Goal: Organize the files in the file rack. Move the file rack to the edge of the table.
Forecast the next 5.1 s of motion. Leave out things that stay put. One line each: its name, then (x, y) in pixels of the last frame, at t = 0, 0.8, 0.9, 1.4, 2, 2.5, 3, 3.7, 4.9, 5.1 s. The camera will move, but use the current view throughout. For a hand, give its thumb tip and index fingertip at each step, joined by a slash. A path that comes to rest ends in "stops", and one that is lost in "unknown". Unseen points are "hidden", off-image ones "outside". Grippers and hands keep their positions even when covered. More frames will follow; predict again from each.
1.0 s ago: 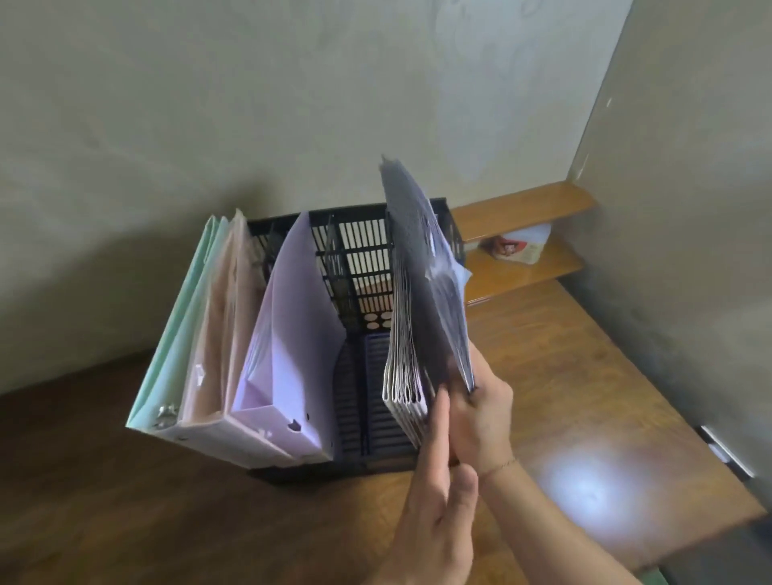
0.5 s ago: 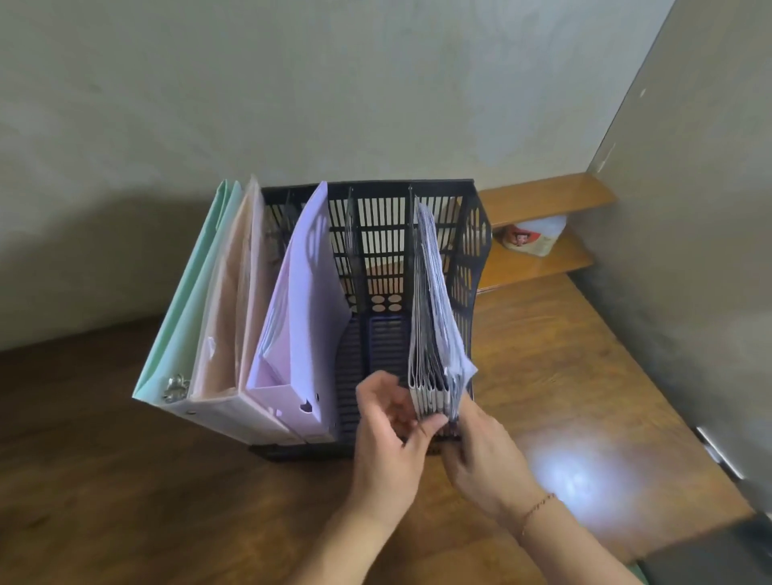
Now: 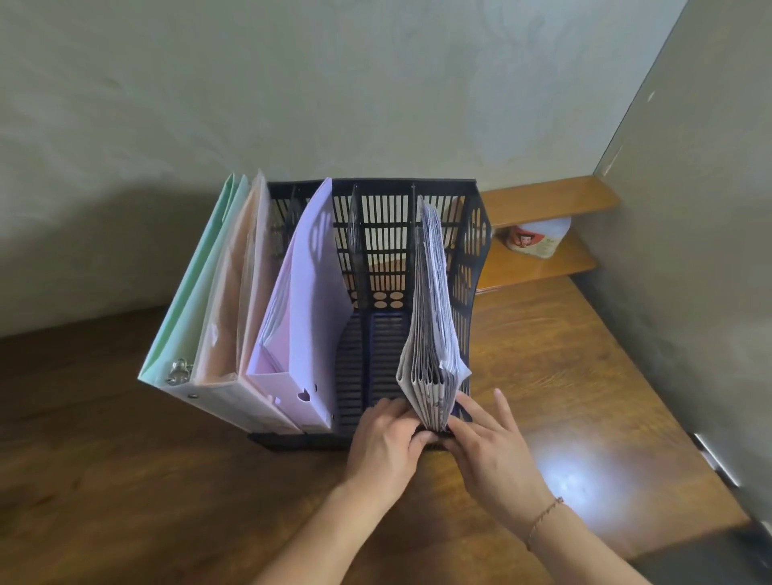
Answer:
stack of folded newspapers: (432, 328) (436, 334) (436, 334) (445, 333) (467, 330) (406, 323) (127, 366) outside (34, 389) (44, 369)
black plastic file rack with binders: (368, 316) (368, 316) (368, 316) (363, 318) (371, 322) (289, 342) outside outside outside outside
left hand: (430, 431)/(425, 423) (248, 436)/(261, 424) (244, 432)/(265, 423) (253, 412)/(271, 407) (267, 417)/(283, 411) (211, 491)/(236, 485) outside outside outside outside
right hand: (452, 437)/(445, 431) (463, 427)/(461, 412) (460, 426)/(462, 405) (461, 430)/(450, 391) (474, 436)/(456, 408) (423, 428)/(415, 409) (213, 449)/(177, 418) (43, 483)/(30, 451) (58, 504)/(113, 487) (74, 488)/(114, 469)

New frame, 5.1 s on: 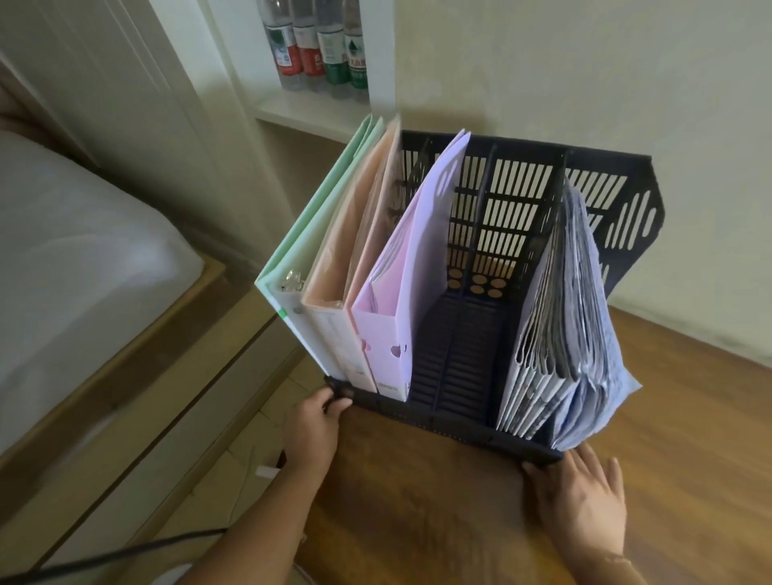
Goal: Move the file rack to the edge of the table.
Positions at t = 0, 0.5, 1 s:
stack of folded newspapers: (563, 332) (582, 318) (617, 281)
black plastic file rack with binders: (468, 302) (482, 287) (507, 254)
left hand: (347, 397)/(347, 405) (359, 377)/(358, 370) (384, 333)/(380, 329)
right hand: (530, 465)/(545, 462) (524, 451)/(546, 444) (535, 412)/(554, 390)

